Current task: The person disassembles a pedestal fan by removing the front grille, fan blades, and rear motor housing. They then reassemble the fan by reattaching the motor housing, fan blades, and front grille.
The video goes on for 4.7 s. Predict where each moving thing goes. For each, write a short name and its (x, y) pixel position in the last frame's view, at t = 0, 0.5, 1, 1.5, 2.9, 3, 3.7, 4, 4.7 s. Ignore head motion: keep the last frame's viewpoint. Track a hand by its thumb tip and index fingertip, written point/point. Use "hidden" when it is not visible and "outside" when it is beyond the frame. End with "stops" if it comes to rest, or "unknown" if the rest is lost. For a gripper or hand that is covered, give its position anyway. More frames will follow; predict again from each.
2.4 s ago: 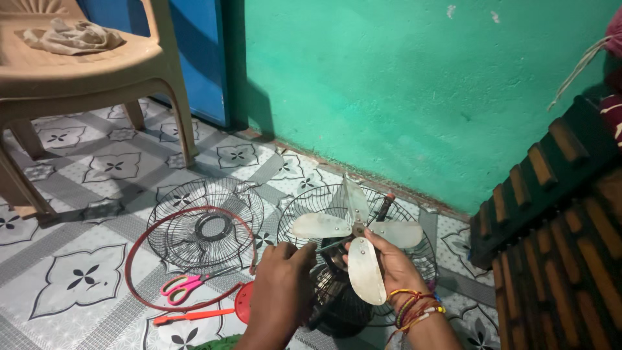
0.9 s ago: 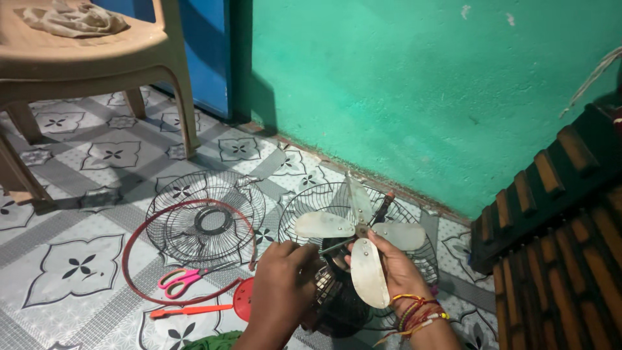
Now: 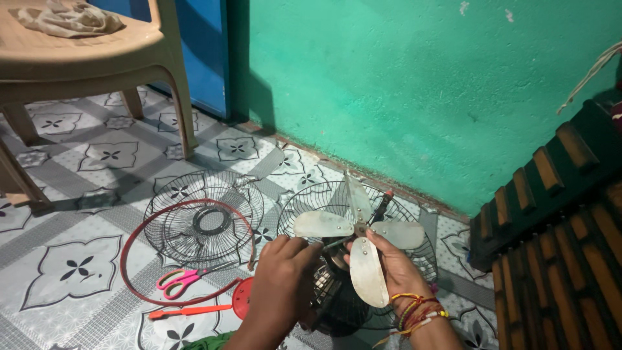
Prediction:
four-blade metal fan propeller: (361, 230) (363, 232) (361, 232) (358, 231) (359, 227) (361, 227) (340, 232) (313, 247) (195, 229)
pink-handled screwdriver: (326, 248) (326, 248) (329, 251) (327, 251) (331, 251) (330, 251) (263, 276) (217, 261) (144, 271)
left hand: (315, 270)/(319, 247) (312, 266)/(315, 248) (323, 259)/(309, 264) (314, 263)/(303, 264) (325, 263)/(307, 253) (330, 257)/(305, 260) (282, 270)/(258, 274) (240, 255)/(248, 268) (167, 259)/(172, 263)
right hand: (370, 232)/(358, 236) (369, 230)/(360, 238) (364, 231)/(359, 240) (364, 230)/(358, 238) (371, 227)/(357, 233) (372, 224)/(357, 233) (351, 228)/(335, 236) (325, 245)/(311, 253) (376, 226)/(357, 218)

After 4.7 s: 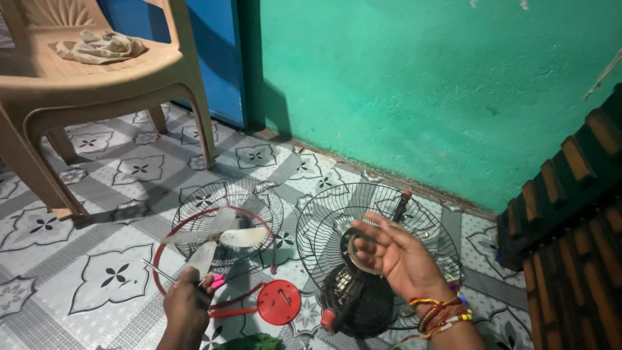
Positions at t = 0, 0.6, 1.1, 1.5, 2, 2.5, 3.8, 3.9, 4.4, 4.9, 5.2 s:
pink-handled screwdriver: (170, 278) (229, 326) outside outside outside outside outside outside outside outside hidden
black fan body with motor and rear grille: (363, 253) (363, 253) (373, 262) (373, 258) (365, 255) stops
small metal wrench: hidden hidden hidden hidden hidden hidden outside outside outside outside (308, 325)
left hand: (190, 266)/(195, 269) (209, 284)/(212, 292) (272, 343)/(262, 339) outside outside outside outside outside (258, 339)/(253, 337) (263, 335)/(262, 331) outside
right hand: (387, 224)/(368, 217) (374, 247)/(382, 228) (365, 272)/(380, 230) (372, 276)/(386, 237) (382, 263)/(400, 231) (394, 250)/(400, 234) (360, 262)/(360, 251) (357, 264)/(356, 254) (350, 271)/(350, 262) (350, 272)/(349, 259) (375, 253)/(371, 249)

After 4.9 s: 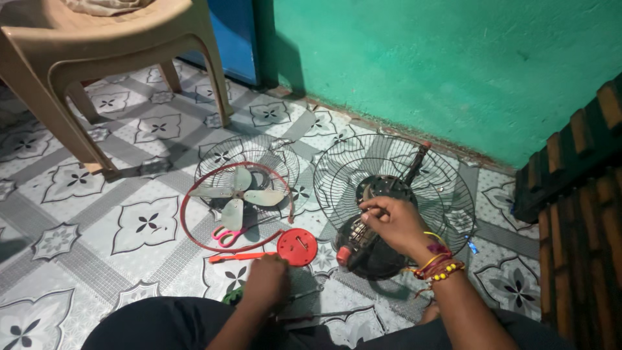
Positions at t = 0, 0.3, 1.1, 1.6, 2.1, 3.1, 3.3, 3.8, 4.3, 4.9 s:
small metal wrench: (304, 294) (320, 260) (357, 185) (358, 187) (359, 188) (361, 190) (361, 185) hidden hidden hidden
left hand: (283, 278)/(282, 274) (308, 315)/(309, 295) (345, 193)/(356, 192) (353, 198)/(354, 197) (364, 218)/(353, 206) (354, 194)/(348, 193) (352, 197)/(353, 190) (378, 229)/(368, 225) (358, 207)/(357, 203) (360, 207)/(355, 196)
right hand: (364, 218)/(363, 207) (390, 201)/(386, 197) (377, 221)/(393, 175) (377, 222)/(390, 178) (382, 218)/(390, 177) (379, 220)/(391, 176) (379, 220)/(391, 175) (382, 211)/(390, 177) (380, 219)/(392, 175) (381, 219)/(389, 176)

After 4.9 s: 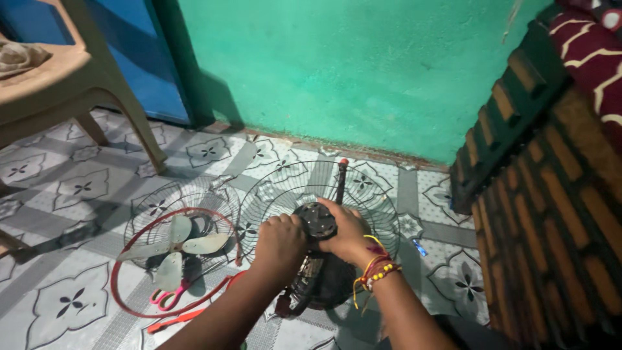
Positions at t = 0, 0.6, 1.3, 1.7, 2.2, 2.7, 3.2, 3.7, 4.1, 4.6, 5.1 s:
left hand: (293, 240)/(287, 229) (292, 241)/(289, 241) (294, 244)/(288, 237) (292, 243)/(286, 231) (288, 241)/(289, 233) (291, 241)/(289, 230) (294, 246)/(294, 237) (291, 243)/(290, 236) stops

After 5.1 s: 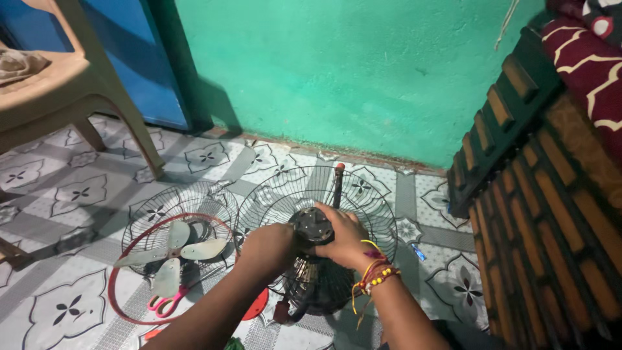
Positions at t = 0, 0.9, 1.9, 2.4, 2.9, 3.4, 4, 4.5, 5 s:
black fan body with motor and rear grille: (312, 228) (318, 248) stops
left hand: (290, 245)/(287, 237) (234, 254)/(244, 237) (291, 279)/(293, 266) (294, 271)/(297, 266) (330, 296)/(319, 283) (289, 269)/(291, 263) (292, 263)/(298, 261) (296, 264)/(295, 258) (290, 264)/(291, 265)
right hand: (312, 254)/(317, 206) (327, 265)/(346, 236) (317, 273)/(307, 225) (318, 276)/(308, 226) (317, 271)/(309, 221) (318, 276)/(308, 224) stops

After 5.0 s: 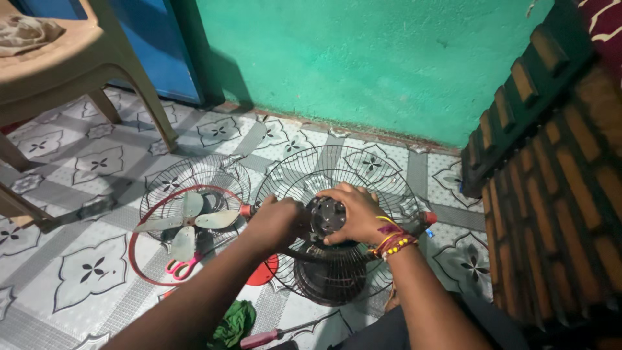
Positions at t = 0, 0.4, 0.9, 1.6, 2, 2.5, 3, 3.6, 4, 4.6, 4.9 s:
small metal wrench: hidden hidden (319, 238) (320, 236) (322, 237) (325, 239) (309, 230) (308, 226) hidden hidden hidden
left hand: (303, 234)/(304, 235) (299, 236)/(303, 237) (306, 255)/(310, 252) (314, 254)/(310, 250) (322, 244)/(302, 241) (333, 246)/(325, 237) (301, 241)/(311, 235) (301, 238)/(305, 233) (307, 237)/(312, 230) (314, 256)/(310, 250) (310, 244)/(302, 245)

